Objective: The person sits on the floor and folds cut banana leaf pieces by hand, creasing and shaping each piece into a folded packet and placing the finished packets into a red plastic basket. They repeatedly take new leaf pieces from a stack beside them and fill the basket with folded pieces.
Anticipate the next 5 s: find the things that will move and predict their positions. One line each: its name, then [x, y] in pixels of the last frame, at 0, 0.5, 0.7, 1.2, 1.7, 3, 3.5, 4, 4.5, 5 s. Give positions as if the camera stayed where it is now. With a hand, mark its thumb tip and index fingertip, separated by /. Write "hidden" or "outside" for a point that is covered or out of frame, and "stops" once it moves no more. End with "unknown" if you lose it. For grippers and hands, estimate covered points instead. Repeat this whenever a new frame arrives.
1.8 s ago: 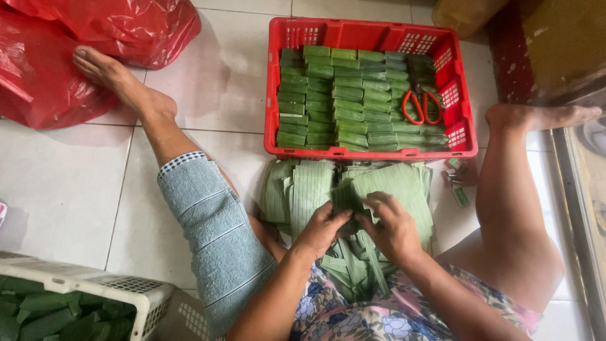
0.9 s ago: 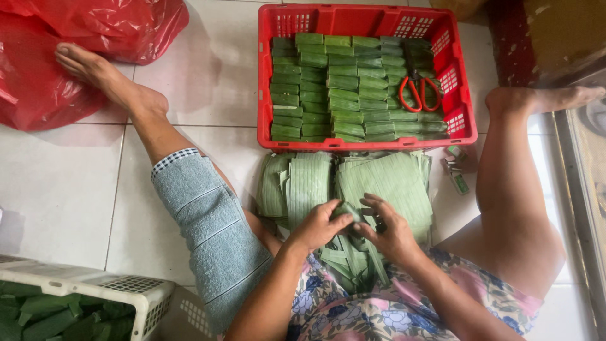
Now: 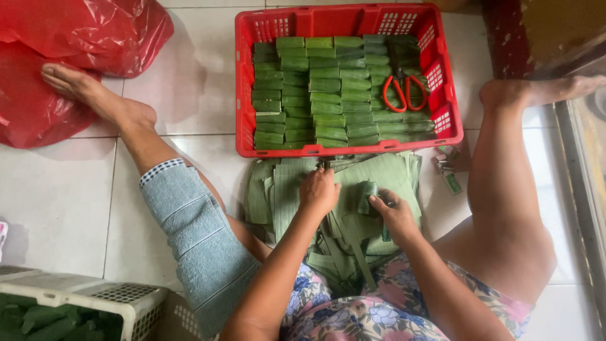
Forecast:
large banana leaf piece: [371, 185] [361, 204] [363, 197] [357, 235] [337, 232] [342, 284] [337, 285] [337, 300] [345, 299] [343, 299]
small metal stapler: [388, 201] [387, 200] [385, 200] [372, 220] [372, 242] [365, 247] hidden hidden hidden hidden
left hand: [339, 183]/[331, 174] [345, 197]/[330, 202] [331, 185]/[332, 191] [339, 223]/[334, 201] [335, 237]/[336, 230] [347, 265]/[344, 248] [327, 241]/[331, 240] [332, 254]/[337, 249] [339, 257]/[344, 250] [343, 253]/[340, 251]
right hand: [368, 192]/[373, 184] [367, 193]/[372, 182] [366, 195]/[370, 184] [350, 224]/[346, 214] [358, 238]/[353, 225] [345, 253]/[345, 223] [343, 237]/[344, 241] [345, 261]/[349, 246] [356, 262]/[354, 255] [350, 251]/[352, 249]

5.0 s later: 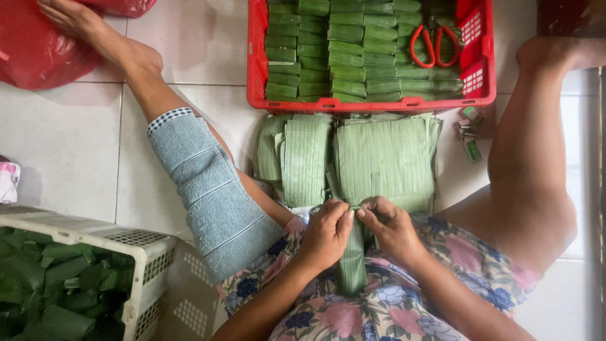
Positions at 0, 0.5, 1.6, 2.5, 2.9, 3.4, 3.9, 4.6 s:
large banana leaf piece: [352, 252] [330, 245] [325, 257] [364, 246] [355, 255] [349, 268] [350, 262] [351, 260]
left hand: [352, 212]/[349, 210] [336, 204]/[346, 213] [340, 224]/[343, 229] [363, 235]/[359, 215] [348, 229]/[354, 222] [341, 248]/[343, 240] [333, 242]/[341, 240] [349, 240]/[344, 239]
right hand: [359, 211]/[361, 209] [359, 233]/[359, 219] [358, 246]/[356, 220] [382, 227]/[381, 220] [370, 225]/[370, 222] [352, 258]/[351, 234] [358, 247]/[356, 239] [359, 236]/[359, 230]

